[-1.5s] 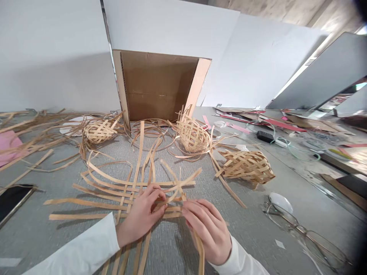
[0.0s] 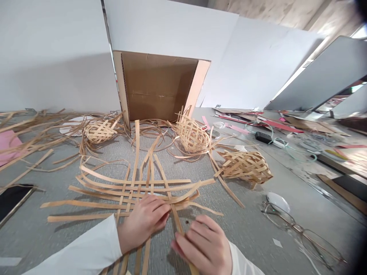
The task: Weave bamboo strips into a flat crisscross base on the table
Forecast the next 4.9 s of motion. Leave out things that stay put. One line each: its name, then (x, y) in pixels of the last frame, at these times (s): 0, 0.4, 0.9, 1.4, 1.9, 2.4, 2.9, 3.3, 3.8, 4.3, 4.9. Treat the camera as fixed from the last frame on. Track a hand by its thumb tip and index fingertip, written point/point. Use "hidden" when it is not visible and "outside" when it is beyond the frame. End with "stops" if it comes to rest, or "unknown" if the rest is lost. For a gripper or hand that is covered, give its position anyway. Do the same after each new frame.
flat crisscross bamboo strip base: (139, 196) (138, 198) (137, 197) (133, 199) (133, 194) (132, 196) (126, 199) (132, 200) (134, 191) (133, 193) (133, 194)
left hand: (167, 212)/(171, 213) (161, 214)/(167, 217) (160, 209)/(162, 211) (163, 212)/(176, 208) (166, 212)/(174, 197) (164, 208)/(169, 195) (134, 200)/(144, 191) (107, 216)/(115, 209) (113, 210)/(121, 207) (107, 217)/(118, 209) (110, 213)/(119, 209)
right hand: (177, 236)/(176, 235) (206, 198)/(203, 203) (203, 240)/(196, 224) (172, 261)/(162, 245) (158, 241)/(155, 233) (157, 240)/(149, 230) (165, 252)/(152, 228) (157, 210)/(151, 209) (151, 201)/(147, 202) (153, 203)/(148, 204) (152, 206)/(148, 207)

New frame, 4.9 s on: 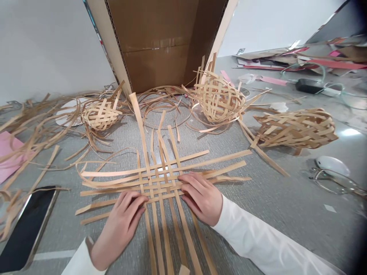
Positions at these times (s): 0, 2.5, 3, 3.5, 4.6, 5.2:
flat crisscross bamboo strip base: (161, 183) (169, 190) (158, 199) (156, 199) (155, 185) (155, 183)
right hand: (186, 193)/(181, 193) (255, 193)/(242, 183) outside/(217, 250) (192, 196)/(179, 193) (174, 203)/(166, 195) (174, 198)/(167, 194)

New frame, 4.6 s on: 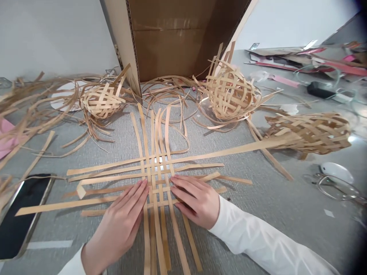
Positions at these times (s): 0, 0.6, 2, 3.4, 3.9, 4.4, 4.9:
left hand: (137, 208)/(152, 188) (136, 206)/(154, 187) (139, 206)/(149, 190) (144, 210)/(153, 208) (144, 212)/(155, 206) (139, 212)/(153, 213) (146, 215)/(155, 210)
right hand: (178, 199)/(170, 190) (178, 194)/(171, 190) (175, 191)/(170, 189) (162, 222)/(161, 217) (159, 217)/(157, 217) (163, 219)/(154, 211) (160, 217)/(156, 213)

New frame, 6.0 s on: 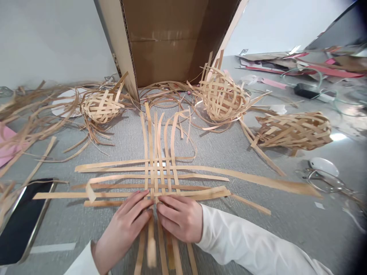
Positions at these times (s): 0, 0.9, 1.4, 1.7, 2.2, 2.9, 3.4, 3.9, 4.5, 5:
left hand: (146, 214)/(155, 212) (137, 204)/(146, 192) (136, 206)/(145, 196) (136, 204)/(143, 196) (136, 212)/(144, 201) (130, 219)/(143, 203) (135, 208)/(145, 197) (137, 205)/(145, 195) (136, 205)/(143, 195) (140, 180)/(146, 171)
right hand: (161, 216)/(159, 216) (181, 193)/(181, 200) (181, 193)/(181, 200) (182, 191)/(180, 193) (182, 189)/(184, 198) (181, 191)/(182, 197) (179, 190)/(178, 193) (176, 191)/(178, 193) (176, 190)/(176, 193) (178, 170)/(171, 172)

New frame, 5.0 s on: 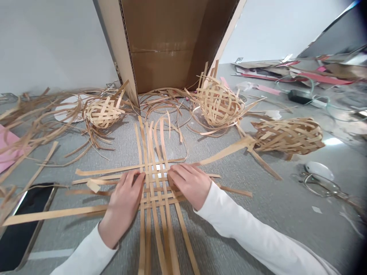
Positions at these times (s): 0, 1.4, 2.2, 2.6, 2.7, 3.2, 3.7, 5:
left hand: (139, 184)/(145, 175) (134, 195)/(137, 192) (135, 194)/(138, 189) (135, 195)/(139, 184) (135, 195)/(139, 184) (134, 195)/(144, 182) (134, 192)/(143, 181) (141, 187)/(143, 181)
right hand: (176, 174)/(170, 176) (173, 180)/(167, 182) (173, 183)/(165, 178) (172, 182)/(164, 178) (172, 182)/(164, 178) (168, 181)/(164, 178) (167, 178)/(164, 179) (166, 178)/(163, 180)

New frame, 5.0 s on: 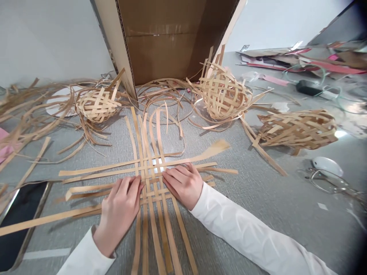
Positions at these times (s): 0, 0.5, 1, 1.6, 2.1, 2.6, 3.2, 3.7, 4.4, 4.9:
left hand: (139, 185)/(141, 179) (137, 187)/(140, 178) (130, 201)/(139, 183) (131, 201)/(139, 184) (133, 198)/(140, 187) (132, 196)/(140, 185) (136, 191)/(140, 175) stops
right hand: (165, 175)/(163, 177) (167, 176)/(163, 176) (174, 186)/(166, 180) (175, 183)/(167, 180) (173, 180)/(169, 181) (172, 180)/(168, 181) (165, 181)/(161, 174) (164, 179)/(160, 173) (163, 179)/(160, 172) (165, 177)/(161, 173)

